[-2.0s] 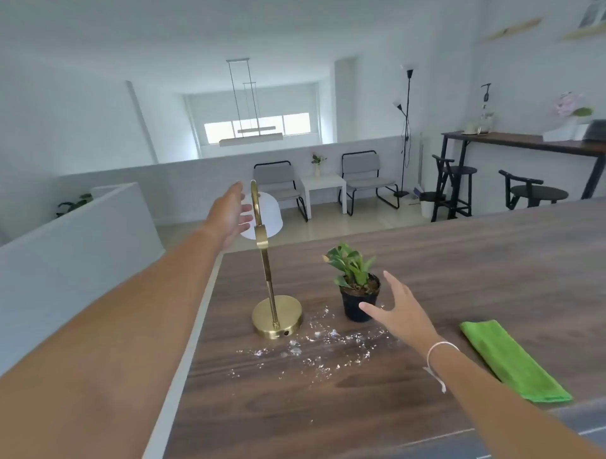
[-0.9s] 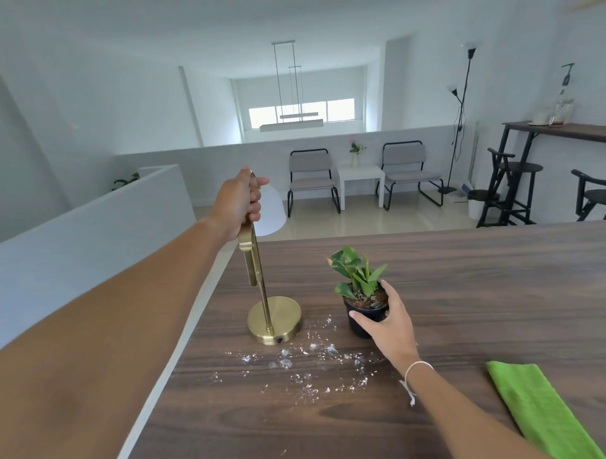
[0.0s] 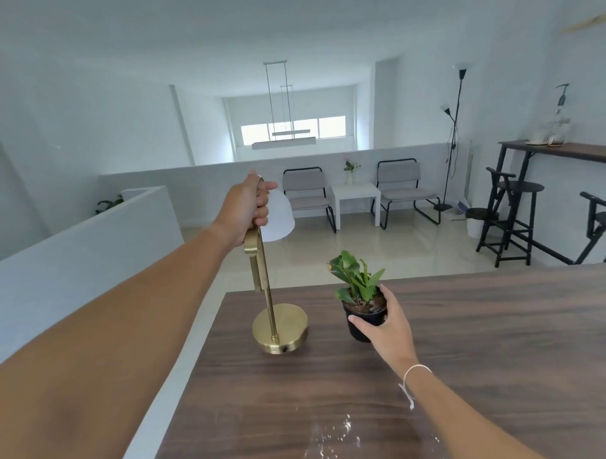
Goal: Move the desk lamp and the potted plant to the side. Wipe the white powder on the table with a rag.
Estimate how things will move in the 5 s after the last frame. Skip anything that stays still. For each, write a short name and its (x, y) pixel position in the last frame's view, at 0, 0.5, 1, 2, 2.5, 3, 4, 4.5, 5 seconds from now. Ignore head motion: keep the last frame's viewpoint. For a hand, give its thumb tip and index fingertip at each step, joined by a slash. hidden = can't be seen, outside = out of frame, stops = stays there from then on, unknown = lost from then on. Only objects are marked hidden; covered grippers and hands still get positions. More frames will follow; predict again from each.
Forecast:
left hand: (253, 172)/(276, 187) (265, 186)/(285, 198) (265, 189)/(283, 203) (233, 351)/(253, 337) outside outside outside outside outside
right hand: (350, 318)/(377, 284) (346, 315)/(372, 286) (349, 316)/(379, 286) outside/(453, 396) outside outside outside outside outside

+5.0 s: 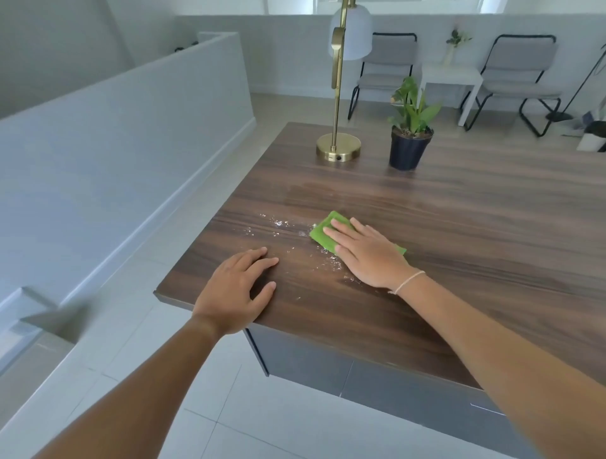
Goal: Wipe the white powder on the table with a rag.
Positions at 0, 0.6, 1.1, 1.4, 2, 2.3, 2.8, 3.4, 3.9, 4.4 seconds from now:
folded green rag: (352, 241) (323, 217) (311, 182) (289, 207) (275, 216) (258, 230) (302, 243) (280, 264) (217, 267) (195, 270)
left hand: (273, 283)/(276, 258) (272, 282)/(275, 255) (196, 275)/(200, 255) (195, 275)/(201, 253) (192, 275)/(199, 251) (194, 276)/(201, 254) (239, 207)/(251, 198) (235, 200)/(262, 202) (227, 193)/(258, 199) (226, 190)/(258, 197)
right hand: (339, 243)/(326, 224) (315, 219)/(305, 206) (305, 181)/(300, 170) (291, 208)/(278, 198) (280, 218)/(267, 206) (260, 233)/(247, 220) (301, 245)/(288, 227) (279, 270)/(268, 252) (219, 279)/(205, 267) (199, 281)/(184, 272)

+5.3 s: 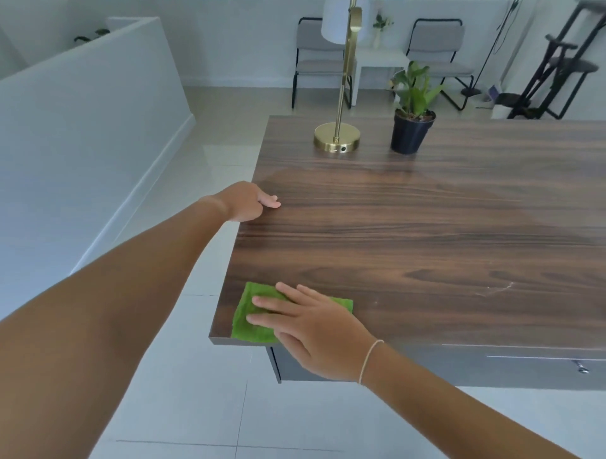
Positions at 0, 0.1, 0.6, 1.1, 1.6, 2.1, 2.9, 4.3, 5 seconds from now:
folded green rag: (285, 315) (345, 303) (445, 289) (514, 299) (518, 291) (473, 248) (307, 178) (290, 182) (515, 204)
left hand: (249, 204)/(279, 204) (250, 204)/(279, 203) (307, 213)/(324, 208) (372, 246)/(348, 217) (376, 244)/(343, 215) (373, 240)/(351, 217) (295, 218)/(287, 198) (286, 234)/(277, 215) (386, 218)/(373, 199)
right hand: (277, 326)/(248, 316) (340, 311)/(310, 297) (435, 293)/(409, 270) (503, 304)/(472, 280) (515, 301)/(480, 279) (462, 253)/(436, 236) (294, 178)/(283, 166) (284, 182)/(265, 177) (500, 199)/(488, 183)

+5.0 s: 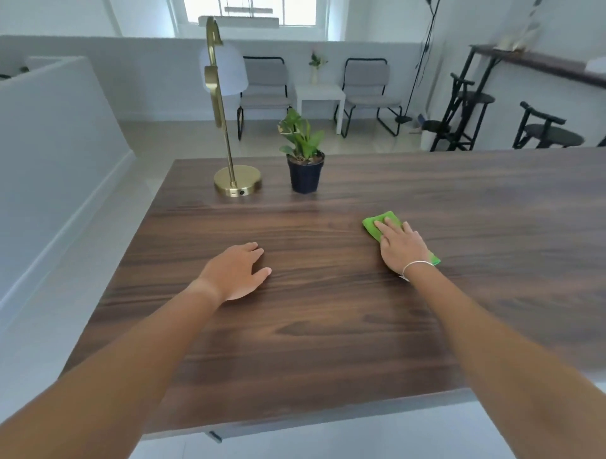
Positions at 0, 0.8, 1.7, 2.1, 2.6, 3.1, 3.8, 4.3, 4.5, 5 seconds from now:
folded green rag: (398, 239) (465, 316) (377, 342) (314, 356) (298, 316) (303, 319) (140, 274) (102, 342) (106, 385) (230, 349)
left hand: (269, 267)/(262, 246) (261, 301)/(252, 278) (128, 377)/(139, 341) (139, 362)/(143, 330) (172, 339)/(165, 313) (331, 326)/(304, 287) (167, 273)/(147, 247) (127, 340)/(111, 304) (137, 385)/(118, 341) (252, 353)/(237, 308)
right hand: (383, 236)/(375, 220) (453, 318)/(432, 294) (361, 332)/(353, 302) (302, 352)/(285, 323) (275, 313)/(270, 286) (343, 287)/(333, 266) (324, 280)/(316, 261) stops

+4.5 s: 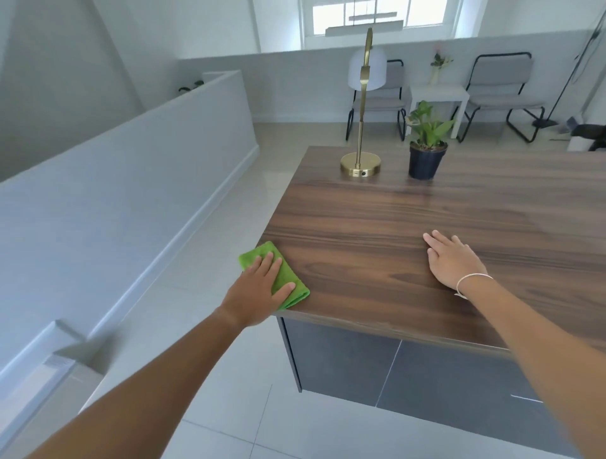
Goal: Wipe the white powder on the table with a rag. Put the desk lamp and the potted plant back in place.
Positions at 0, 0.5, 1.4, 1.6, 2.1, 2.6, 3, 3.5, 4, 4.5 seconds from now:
folded green rag: (274, 276) (358, 275) (504, 280) (540, 285) (553, 290) (560, 286) stops
left hand: (290, 283)/(277, 256) (370, 283)/(359, 252) (346, 252)/(343, 232) (347, 253)/(345, 234) (353, 243)/(347, 224) (349, 175)/(341, 160) (335, 92)/(331, 86) (370, 32)/(372, 38) (378, 30)/(382, 37) (370, 29)/(381, 36)
right hand: (432, 249)/(426, 234) (432, 248)/(425, 233) (492, 268)/(491, 250) (522, 271)/(521, 253) (522, 254)/(522, 241) (459, 175)/(465, 162) (425, 150)/(448, 136) (422, 148)/(446, 129) (415, 152)/(439, 137) (418, 156)/(440, 143)

